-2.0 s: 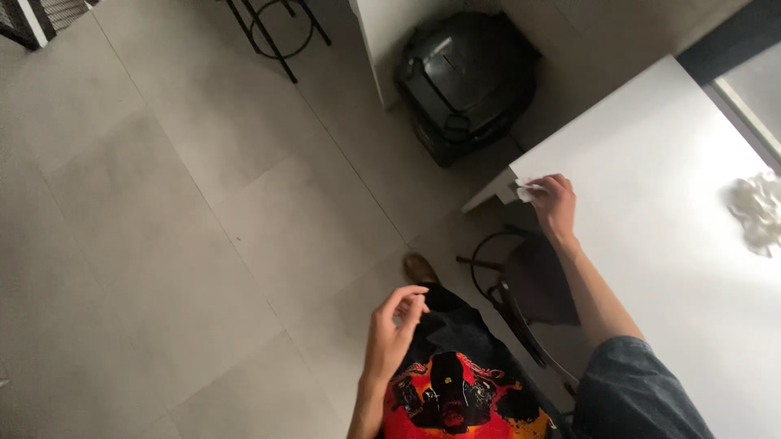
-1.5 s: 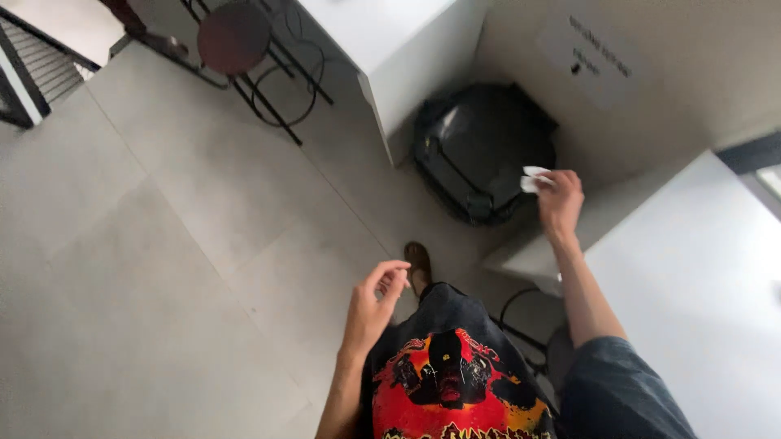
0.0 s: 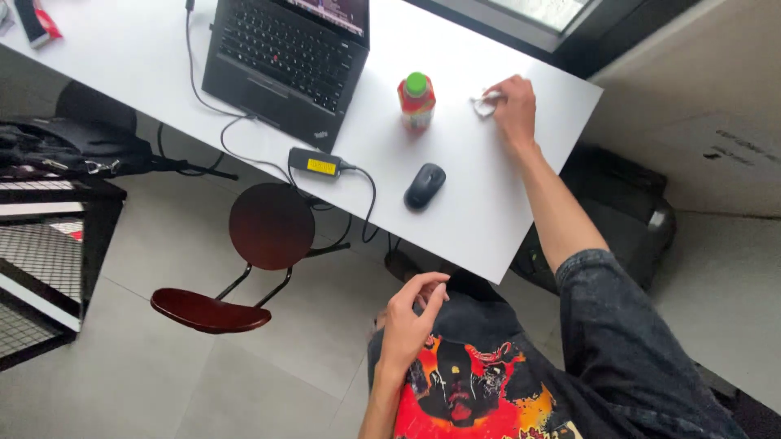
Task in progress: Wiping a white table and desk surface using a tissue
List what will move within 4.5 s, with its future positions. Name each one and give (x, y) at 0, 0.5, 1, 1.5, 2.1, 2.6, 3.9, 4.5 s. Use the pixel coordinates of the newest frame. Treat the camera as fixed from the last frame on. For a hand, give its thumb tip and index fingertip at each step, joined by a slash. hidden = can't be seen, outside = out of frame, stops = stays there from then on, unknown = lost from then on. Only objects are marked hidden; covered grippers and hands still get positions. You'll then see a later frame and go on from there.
small crumpled white tissue: (484, 104) (466, 144) (514, 172) (497, 174) (490, 119) outside hidden (514, 41)
left hand: (441, 287)/(447, 280) (453, 292)/(459, 285) (471, 296)/(476, 287) (474, 303)/(481, 293) (461, 283)/(468, 274) (420, 257)/(426, 248) (450, 193)/(461, 192) (438, 192)/(448, 191)
right hand: (495, 98)/(485, 96) (483, 149)/(471, 142) (536, 172)/(520, 173) (514, 175)/(502, 171) (508, 115)/(502, 117) outside (442, 18)/(425, 21) (534, 44)/(510, 41)

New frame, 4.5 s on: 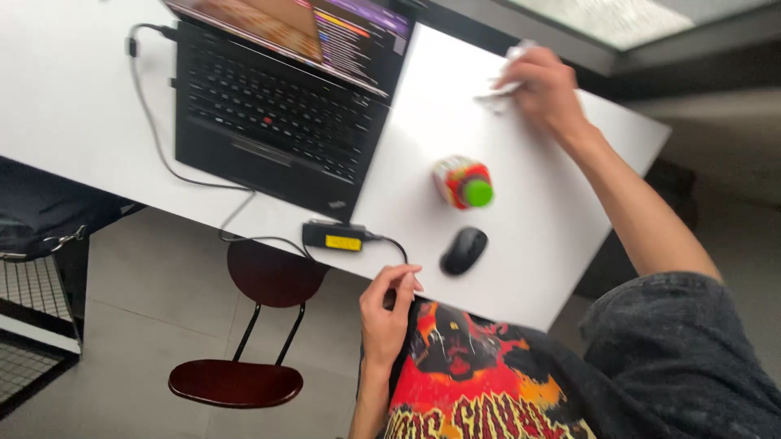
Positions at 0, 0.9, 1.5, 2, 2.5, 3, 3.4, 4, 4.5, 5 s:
small crumpled white tissue: (503, 85) (485, 168) (474, 176) (345, 273) (213, 259) (108, 126) outside outside outside (38, 9)
left hand: (409, 276)/(421, 272) (401, 301)/(412, 295) (377, 337)/(389, 328) (174, 361)/(189, 359) outside outside outside outside outside outside
right hand: (525, 90)/(498, 86) (504, 162)/(493, 165) (493, 183)/(482, 177) (349, 272)/(350, 255) (220, 259)/(227, 257) (111, 127)/(111, 125) outside outside outside (61, 28)/(36, 7)

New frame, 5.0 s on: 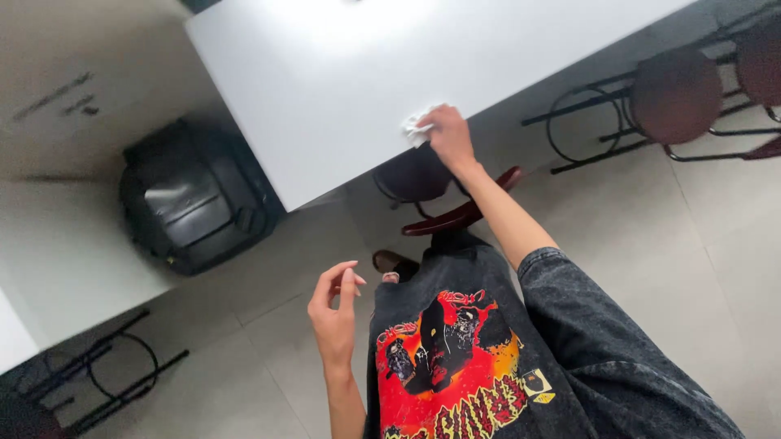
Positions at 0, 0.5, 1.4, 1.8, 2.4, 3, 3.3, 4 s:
small crumpled white tissue: (416, 128) (496, 96) (433, 162) (613, 102) outside (416, 8) outside hidden
left hand: (348, 273)/(357, 267) (389, 272)/(399, 266) (436, 262)/(444, 259) (470, 253)/(477, 252) (483, 198)/(488, 198) (465, 177)/(472, 175) (450, 154)/(457, 153) (469, 149)/(475, 150)
right hand: (431, 131)/(417, 127) (520, 106)/(500, 94) (455, 160)/(440, 160) (632, 115)/(625, 99) outside (429, 2)/(422, 5) outside outside

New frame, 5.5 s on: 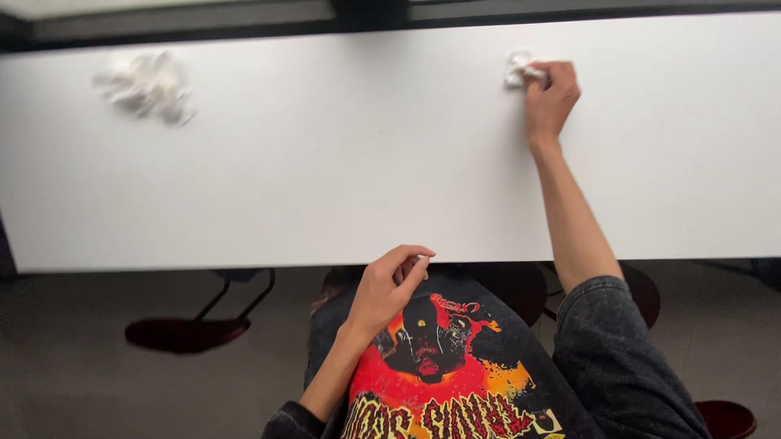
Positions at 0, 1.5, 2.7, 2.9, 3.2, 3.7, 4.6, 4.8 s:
small crumpled white tissue: (521, 69) (305, 30) outside (344, 17) (282, 121) (374, 225) (232, 209) (240, 193)
left hand: (425, 262)/(434, 259) (236, 275)/(245, 265) (270, 260)/(283, 252) (269, 263)/(280, 254) (270, 264)/(282, 256) (251, 275)/(258, 266) (232, 318)/(238, 308) (232, 319)/(238, 309)
right hand: (535, 76)/(530, 67) (320, 23)/(302, 20) outside (358, 14)/(346, 8) (301, 115)/(284, 114) (386, 221)/(372, 228) (232, 203)/(227, 207) (240, 191)/(238, 191)

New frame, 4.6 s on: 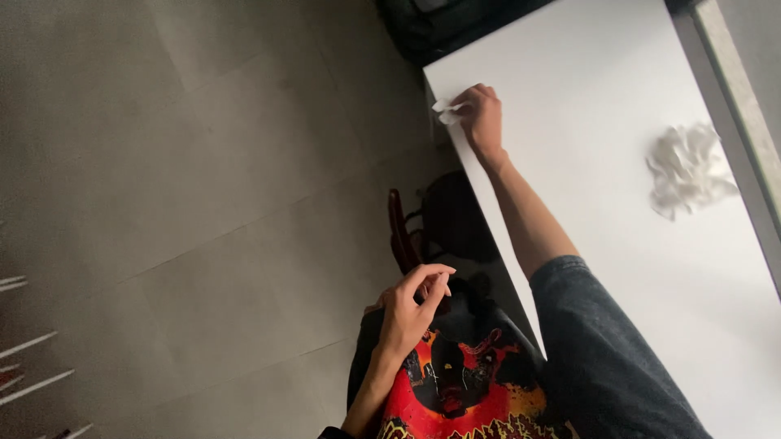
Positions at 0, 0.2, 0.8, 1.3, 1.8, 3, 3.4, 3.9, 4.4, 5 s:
small crumpled white tissue: (448, 111) (452, 95) (501, 258) (537, 221) (507, 88) (653, 325) (561, 135) (584, 206) (677, 308) (516, 63)
left hand: (446, 276)/(454, 272) (441, 273)/(450, 269) (529, 257)/(536, 261) (557, 215)/(564, 217) (510, 201)/(521, 200) (665, 247)/(662, 254) (630, 187)/(634, 190) (646, 191)/(648, 196) (680, 196)/(678, 203) (604, 125)/(609, 129)
right hand: (453, 107)/(452, 107) (454, 94)/(455, 94) (523, 271)/(510, 252) (550, 234)/(539, 222) (532, 98)/(514, 81) (656, 332)/(662, 334) (569, 149)/(568, 133) (581, 224)/(593, 202) (682, 314)/(689, 313) (533, 73)/(522, 58)

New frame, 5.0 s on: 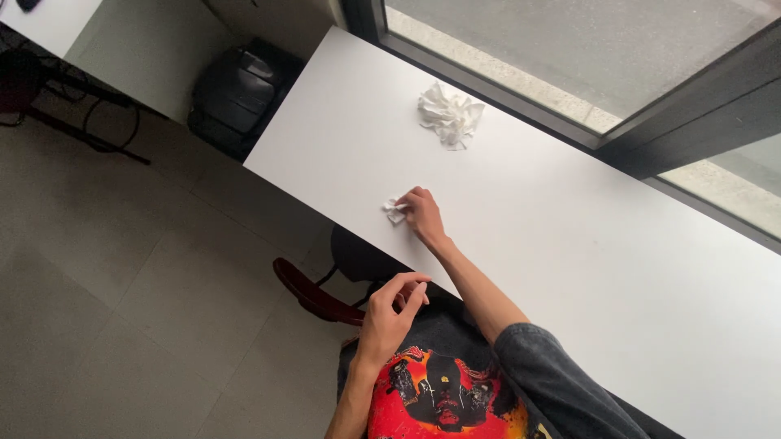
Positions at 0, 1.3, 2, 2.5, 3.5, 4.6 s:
small crumpled white tissue: (394, 211) (501, 253) (456, 265) (660, 349) (415, 242) (418, 229)
left hand: (423, 287)/(432, 284) (434, 288)/(442, 284) (412, 280)/(421, 275) (434, 286)/(443, 287) (409, 274)/(417, 268) (413, 265)/(421, 259)
right hand: (409, 211)/(396, 206) (500, 255)/(507, 252) (463, 270)/(457, 263) (662, 345)/(670, 355) (426, 248)/(418, 242) (425, 233)/(423, 228)

